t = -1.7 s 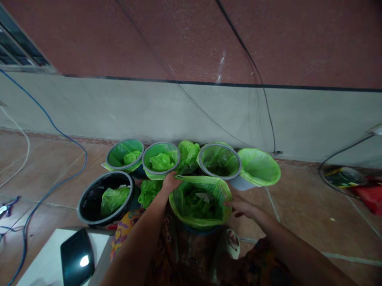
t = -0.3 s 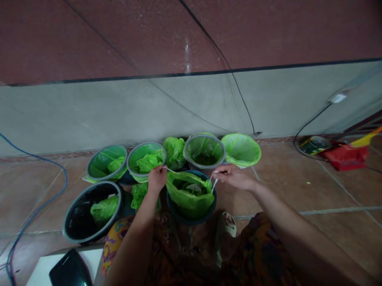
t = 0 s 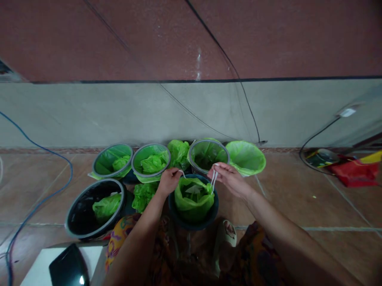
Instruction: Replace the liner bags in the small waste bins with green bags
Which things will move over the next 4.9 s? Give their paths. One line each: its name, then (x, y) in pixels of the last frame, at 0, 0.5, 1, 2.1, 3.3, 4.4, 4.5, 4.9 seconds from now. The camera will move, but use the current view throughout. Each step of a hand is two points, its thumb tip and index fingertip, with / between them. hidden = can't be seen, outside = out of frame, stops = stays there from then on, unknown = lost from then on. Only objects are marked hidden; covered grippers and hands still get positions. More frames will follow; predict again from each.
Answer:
green drawstring trash bag: (194, 199) (192, 197) (193, 202) (192, 203) (191, 209) (189, 205) stops
left hand: (179, 170)/(181, 177) (161, 171)/(163, 175) (192, 174)/(192, 171) (184, 178)/(188, 185) (200, 196)/(204, 196) (194, 182)/(193, 192) (193, 181)/(193, 190) (193, 186)/(195, 188)
right hand: (215, 167)/(212, 169) (231, 158)/(232, 161) (188, 188)/(187, 182) (208, 197)/(211, 197) (194, 187)/(203, 192) (197, 182)/(200, 188) (197, 182)/(203, 190) (196, 181)/(198, 187)

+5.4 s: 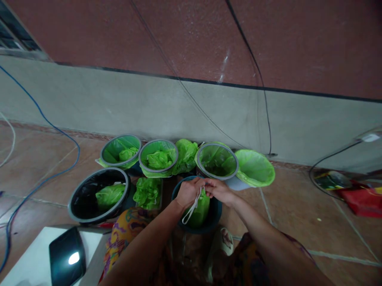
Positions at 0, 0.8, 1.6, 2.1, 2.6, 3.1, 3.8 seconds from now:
left hand: (202, 187)/(204, 187) (195, 186)/(194, 190) (209, 190)/(207, 192) (206, 187)/(205, 186) (204, 189)/(203, 188) (199, 187)/(205, 183) (201, 187)/(201, 189)
right hand: (202, 189)/(200, 187) (211, 185)/(209, 187) (205, 179)/(202, 179) (207, 185)/(205, 189) (207, 193)/(207, 195) (206, 188)/(204, 192) (208, 186)/(207, 190)

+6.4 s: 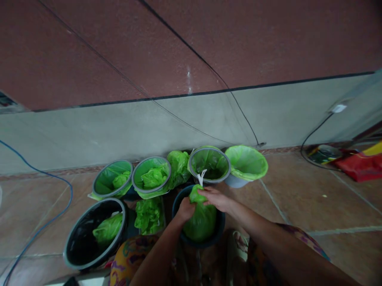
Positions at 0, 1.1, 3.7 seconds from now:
green drawstring trash bag: (200, 217) (201, 219) (184, 203)
left hand: (198, 204)/(200, 205) (206, 215)/(203, 189) (200, 195)/(203, 189)

